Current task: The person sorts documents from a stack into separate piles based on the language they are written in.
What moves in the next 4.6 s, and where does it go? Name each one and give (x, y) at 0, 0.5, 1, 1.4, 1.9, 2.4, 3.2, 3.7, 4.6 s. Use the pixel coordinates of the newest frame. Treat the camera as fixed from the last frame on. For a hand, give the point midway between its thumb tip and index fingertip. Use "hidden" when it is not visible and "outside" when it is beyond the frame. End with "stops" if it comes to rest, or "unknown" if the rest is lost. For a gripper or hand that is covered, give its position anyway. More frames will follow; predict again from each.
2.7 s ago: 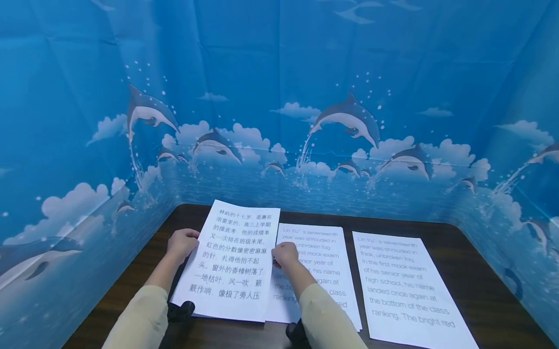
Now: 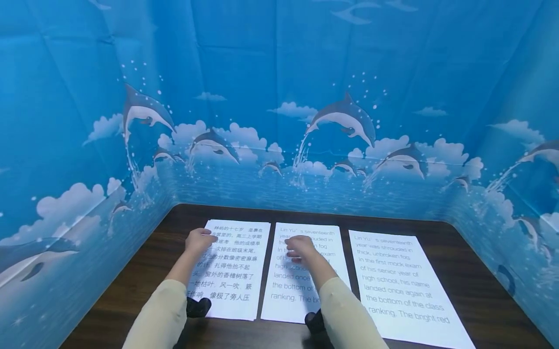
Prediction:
white sheet with English text: (308, 270) (308, 270) (308, 270) (308, 270) (308, 270) (308, 270) (311, 274) (311, 276) (322, 263)
left hand: (205, 236) (231, 238) (251, 244) (261, 250) (265, 254) (265, 250) (268, 254) (269, 258) (277, 246)
right hand: (281, 242) (304, 242) (328, 247) (342, 253) (346, 259) (349, 256) (344, 259) (344, 262) unknown

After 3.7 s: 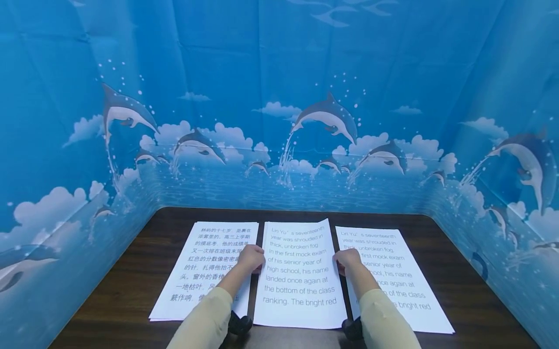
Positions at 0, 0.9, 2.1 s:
white sheet with English text: (299, 272) (309, 261) (347, 251)
left hand: (257, 258) (265, 245) (300, 238)

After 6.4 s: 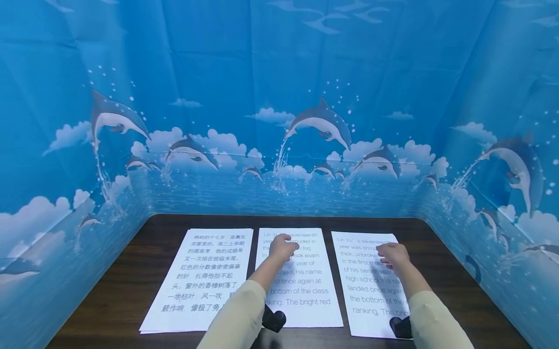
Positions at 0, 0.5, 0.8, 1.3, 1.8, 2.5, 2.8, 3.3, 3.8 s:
white sheet with English text: (293, 274) (293, 274) (293, 274) (293, 274) (293, 274) (293, 276) (293, 277) (295, 275) (307, 268)
left hand: (288, 242) (264, 243) (254, 248) (250, 256) (251, 258) (249, 258) (250, 258) (251, 257) (261, 252)
right hand: (374, 249) (350, 248) (340, 252) (331, 258) (327, 259) (322, 261) (321, 263) (324, 263) (337, 257)

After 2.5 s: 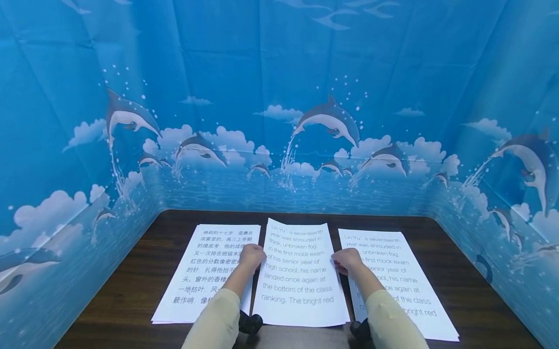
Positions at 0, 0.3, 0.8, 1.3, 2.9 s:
white sheet with English text: (300, 272) (300, 273) (302, 271) (313, 264) (365, 270)
left hand: (257, 254) (257, 254) (258, 253) (268, 248) (316, 252)
right hand: (328, 258) (328, 260) (330, 259) (344, 254) (397, 264)

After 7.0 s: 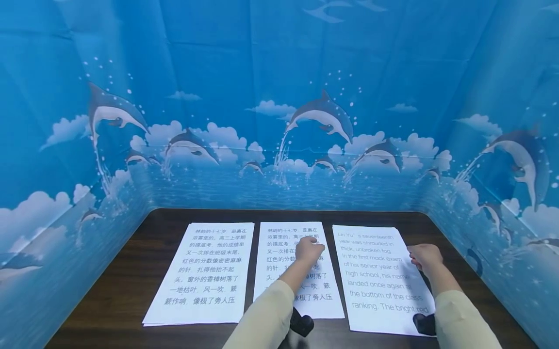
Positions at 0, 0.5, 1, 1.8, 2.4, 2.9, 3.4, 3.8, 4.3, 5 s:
white sheet with Chinese text: (294, 268) (294, 268) (294, 268) (294, 268) (294, 268) (296, 269) (297, 275) (298, 275) (296, 264) (276, 253)
left hand: (313, 243) (293, 240) (269, 238) (250, 246) (252, 251) (251, 252) (255, 257) (255, 260) (250, 252) (231, 241)

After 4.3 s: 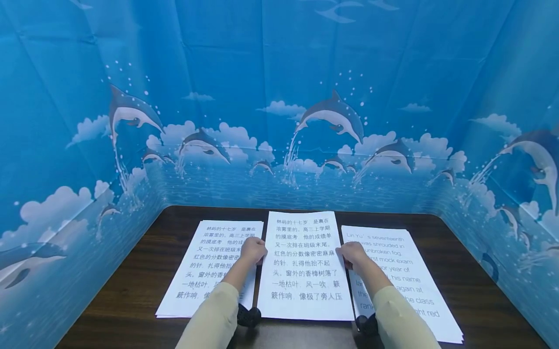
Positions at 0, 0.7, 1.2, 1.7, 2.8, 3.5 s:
white sheet with Chinese text: (304, 263) (284, 252) (266, 250) (246, 255) (232, 264) (226, 268)
left hand: (259, 250) (241, 239) (222, 236) (201, 240) (188, 246) (182, 252)
right hand: (331, 252) (313, 242) (294, 241) (275, 246) (260, 257) (256, 264)

